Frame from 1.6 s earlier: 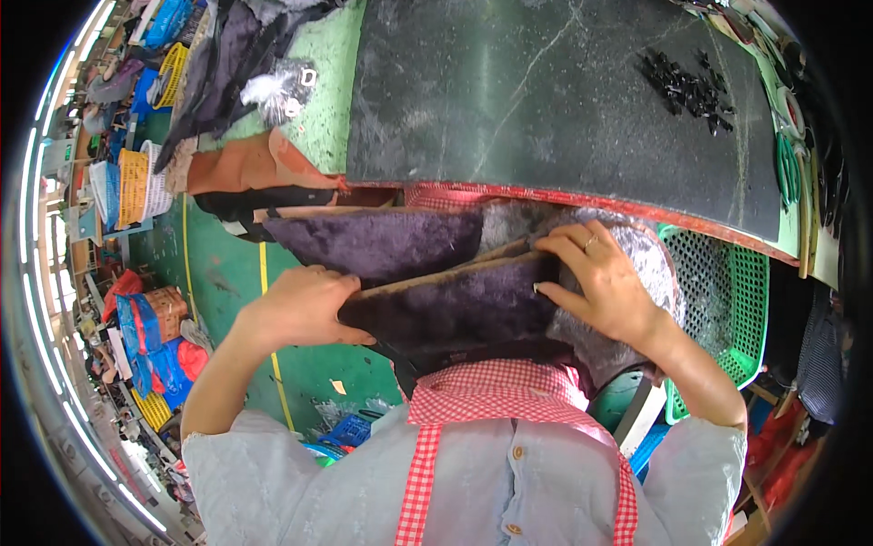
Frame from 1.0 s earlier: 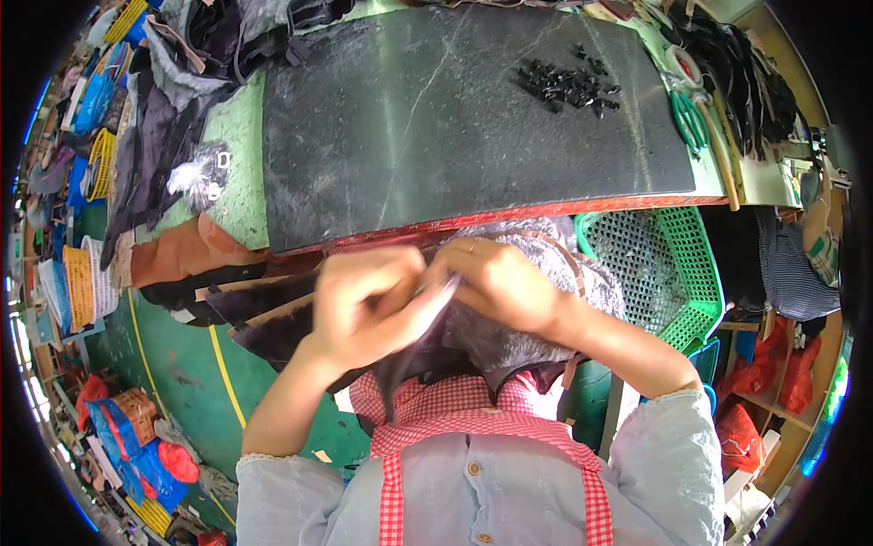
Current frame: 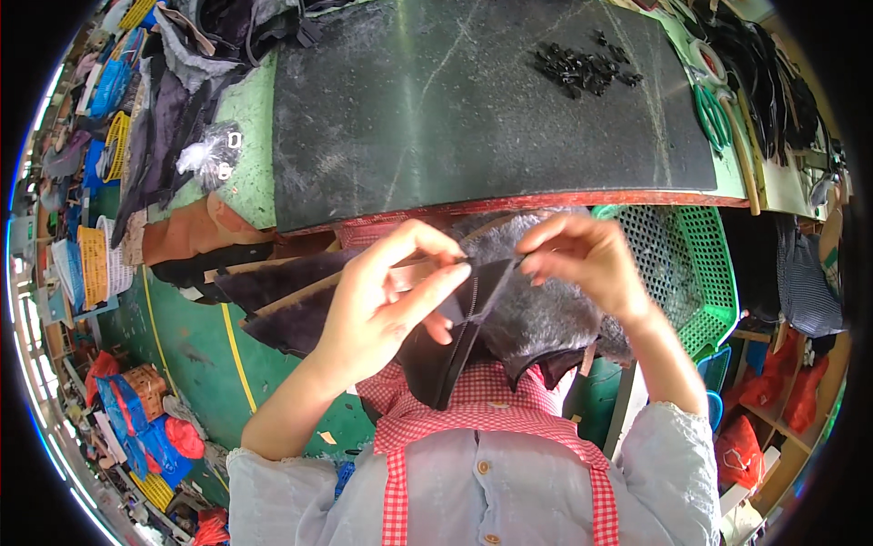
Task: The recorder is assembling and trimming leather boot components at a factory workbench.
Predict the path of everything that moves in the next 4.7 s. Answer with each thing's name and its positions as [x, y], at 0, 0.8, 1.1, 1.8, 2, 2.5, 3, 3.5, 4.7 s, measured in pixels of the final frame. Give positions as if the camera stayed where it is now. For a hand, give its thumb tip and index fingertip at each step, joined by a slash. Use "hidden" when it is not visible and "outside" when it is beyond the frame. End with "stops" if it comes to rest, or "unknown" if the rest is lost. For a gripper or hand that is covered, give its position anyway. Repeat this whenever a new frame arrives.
black fur-lined boot upper: [491, 311] [512, 331] [517, 329] [529, 316] [533, 314] [532, 310] [513, 310] [474, 310] [485, 316]
small black zipper slider: [520, 257] [544, 258] [555, 243] [534, 254] [539, 259] [535, 254] [500, 265] [471, 310] [486, 327]
left hand: [455, 270]/[453, 260] [515, 278]/[513, 269] [519, 282]/[516, 271] [521, 252]/[512, 251] [528, 255]/[519, 254] [525, 249]/[515, 248] [489, 257]/[480, 258] [449, 296]/[453, 280] [475, 325]/[482, 304]
right hand: [540, 258]/[534, 240] [546, 278]/[553, 235] [555, 272]/[564, 216] [602, 357]/[594, 348] [589, 346]/[591, 331] [586, 341]/[592, 332] [554, 353]/[567, 334] [507, 333]/[508, 313] [509, 335]/[519, 319]

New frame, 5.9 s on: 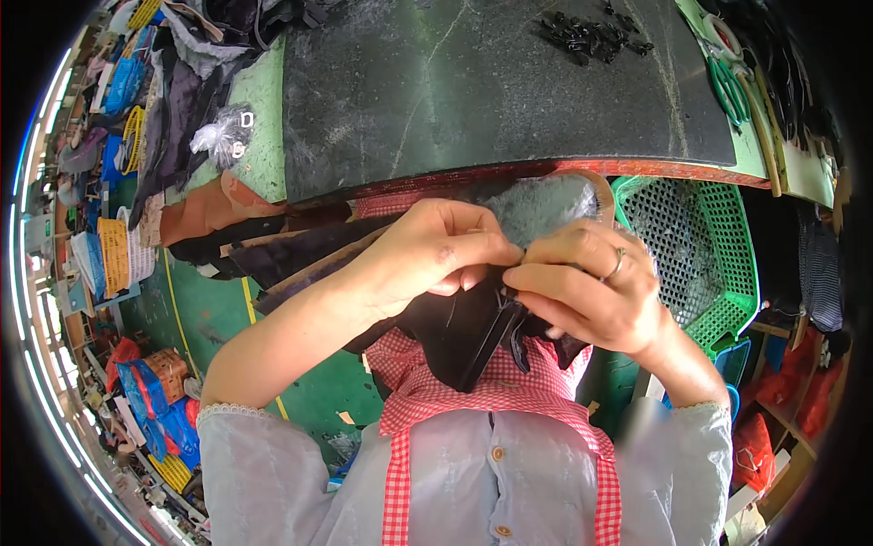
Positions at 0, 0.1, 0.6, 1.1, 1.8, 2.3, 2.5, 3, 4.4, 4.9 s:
black fur-lined boot upper: [491, 300] [492, 300] [449, 201] [391, 69] [370, 105] [355, 164] [350, 167] [388, 56] [407, 64] [397, 177]
green-handled scissors: [723, 79] [723, 79] [723, 79] [723, 79] [723, 79] [723, 79] [723, 79] [723, 79] [643, 79] [554, 104]
small black zipper slider: [506, 287] [508, 286] hidden hidden hidden hidden [441, 88] [549, 71] [482, 128] [401, 323]
black zipper tape end: hidden hidden hidden hidden hidden hidden hidden hidden outside [441, 33]
left hand: [504, 251]/[498, 261] [505, 241]/[498, 252] [452, 98]/[419, 104] [389, 92]/[406, 95] [425, 141]/[450, 118] [329, 164]/[405, 110] [323, 184]/[398, 104] [388, 90]/[339, 24] [394, 35]/[380, 2] [386, 89]/[390, 39]
right hand: [532, 296]/[525, 272] [525, 307]/[512, 283] [572, 283]/[602, 251] [465, 88]/[460, 44] [446, 126]/[455, 104] [448, 96]/[470, 32] [411, 105]/[466, 35] [539, 65]/[566, 70] [621, 123]/[647, 104] [557, 175]/[577, 94]

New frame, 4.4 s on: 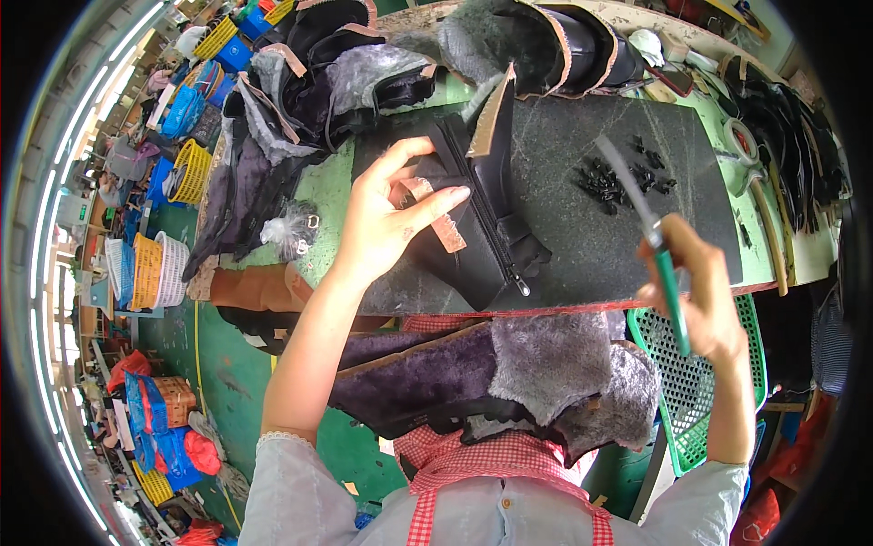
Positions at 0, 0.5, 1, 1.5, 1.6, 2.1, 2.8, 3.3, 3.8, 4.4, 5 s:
black fur-lined boot upper: [464, 205] [455, 317] [459, 337] [412, 189] [386, 118] [527, 58] [523, 70] stops
black fur-lined boot upper: [484, 375] [484, 375] [484, 375] [484, 375] [484, 375] [484, 375] [471, 380] [498, 350] [514, 346] [511, 341] [511, 339]
green-handled scissors: [656, 243] [579, 280] [584, 300] [723, 183] [724, 184] [731, 189] stops
small black zipper slider: [522, 287] [450, 441] [429, 454] hidden hidden hidden hidden hidden hidden hidden hidden
black zipper tape end: [447, 126] [497, 190] [399, 190] [368, 203] [363, 205] [341, 214] stops
left hand: [459, 193]/[449, 155] [458, 277]/[461, 221] [451, 305]/[451, 233] [419, 249]/[406, 221] [435, 167]/[410, 155] [540, 35]/[544, 48] [381, 406]/[377, 364] [447, 339]/[451, 310] [456, 349]/[458, 313] [433, 314]/[435, 299] [471, 328]/[479, 315]
right hand: [632, 287]/[658, 260] [573, 339]/[600, 268] [586, 345]/[623, 306] [727, 203]/[741, 189] [732, 201]/[745, 181] [620, 308]/[613, 288] [522, 387]/[525, 349] [456, 400]/[467, 347] [600, 227]/[599, 209] [610, 203]/[606, 187] [582, 257]/[571, 236]

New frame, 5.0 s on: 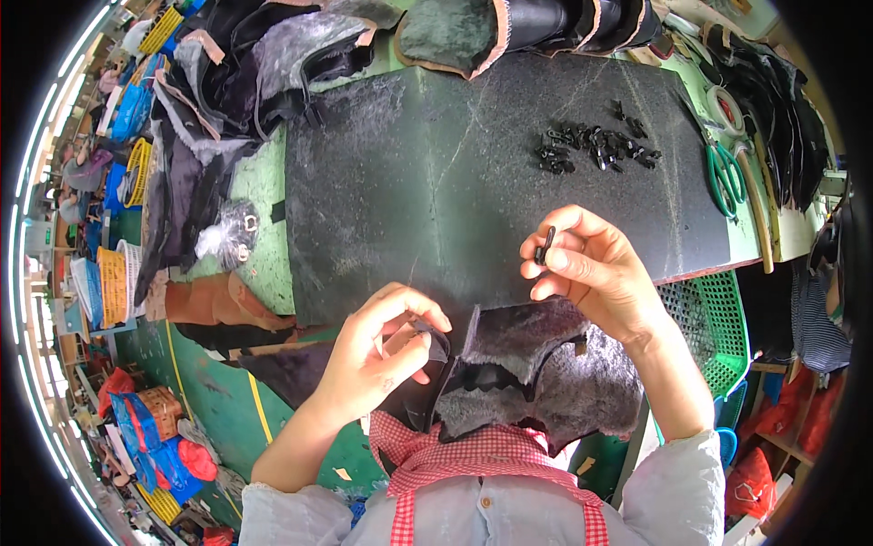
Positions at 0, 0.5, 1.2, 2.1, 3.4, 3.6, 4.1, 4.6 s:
black fur-lined boot upper: [477, 352] [472, 378] [475, 396] [491, 361] [509, 382] [509, 382] [508, 385] [503, 388]
small black zipper slider: [544, 247] [499, 332] [493, 358] [471, 332] [506, 375] [505, 380] [505, 384] [502, 396]
left hand: [431, 336]/[438, 321] [462, 357]/[454, 349] [480, 362]/[469, 357] [459, 333]/[448, 332] [493, 361]/[503, 349] [493, 363]/[502, 350] [496, 372]/[502, 358] [495, 373]/[507, 363]
right hand: [558, 254]/[544, 228] [505, 350]/[511, 320] [502, 375]/[507, 340] [588, 330]/[593, 321] [532, 391]/[552, 351] [527, 392]/[550, 355] [524, 390]/[549, 354] [515, 396]/[539, 372]

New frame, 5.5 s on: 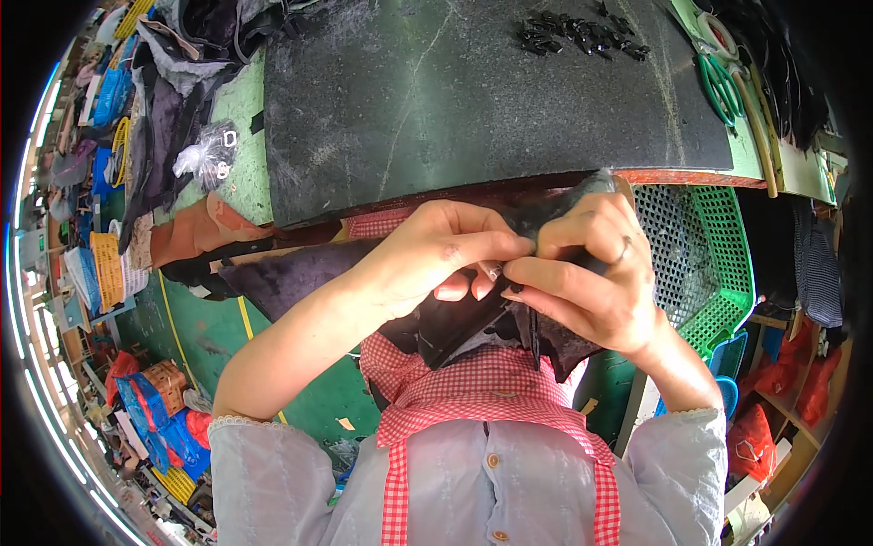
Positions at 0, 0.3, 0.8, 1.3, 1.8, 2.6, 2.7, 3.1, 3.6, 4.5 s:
black fur-lined boot upper: [498, 284] [501, 267] [510, 258] [519, 252] [511, 269] [519, 274] [527, 282] [561, 278] [555, 284] [565, 293]
small black zipper slider: [513, 285] [480, 323] [499, 295] [531, 276] [607, 227] [547, 237] [556, 235] [570, 263] [592, 317] [607, 313]
left hand: [511, 242]/[509, 257] [503, 229]/[498, 241] [502, 336]/[488, 278] [538, 304]/[509, 298] [453, 317]/[470, 277] [468, 272]/[499, 241] [470, 273]/[513, 244] [547, 319]/[554, 280] [532, 317]/[548, 283] [547, 331]/[555, 313]
right hand: [530, 296]/[529, 265] [511, 328]/[495, 308] [518, 306]/[522, 281] [549, 284]/[557, 274] [617, 235]/[623, 225] [544, 244]/[550, 239] [552, 242]/[557, 237] [600, 414]/[620, 382] [588, 327]/[600, 307] [594, 328]/[618, 302]

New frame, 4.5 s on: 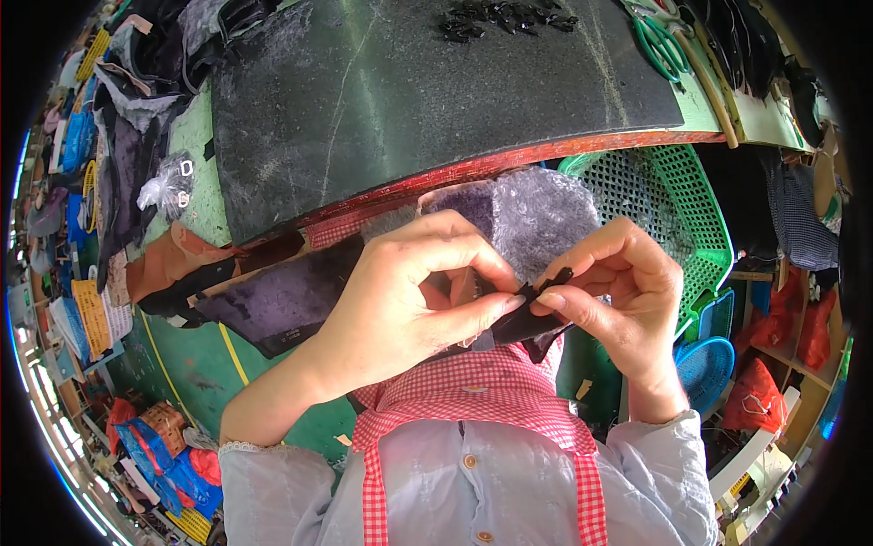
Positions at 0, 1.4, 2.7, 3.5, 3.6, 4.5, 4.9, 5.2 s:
black fur-lined boot upper: [507, 266] [516, 254] [512, 248] [461, 266] [463, 268] [479, 268] stops
small black zipper slider: [555, 280] [543, 263] [454, 223] [439, 269] [450, 270] [470, 297] [471, 305] [471, 305]
left hand: [497, 308]/[501, 289] [523, 273]/[519, 271] [441, 217]/[436, 220] [433, 270]/[427, 272] [436, 269]/[432, 271] [446, 282]/[456, 264] [451, 282]/[460, 267] [453, 283]/[462, 268]
right hand: [544, 297]/[566, 267] [544, 278]/[557, 267] [601, 278]/[606, 266] [492, 284]/[488, 263] [496, 274]/[492, 254] [502, 302]/[502, 259] stops

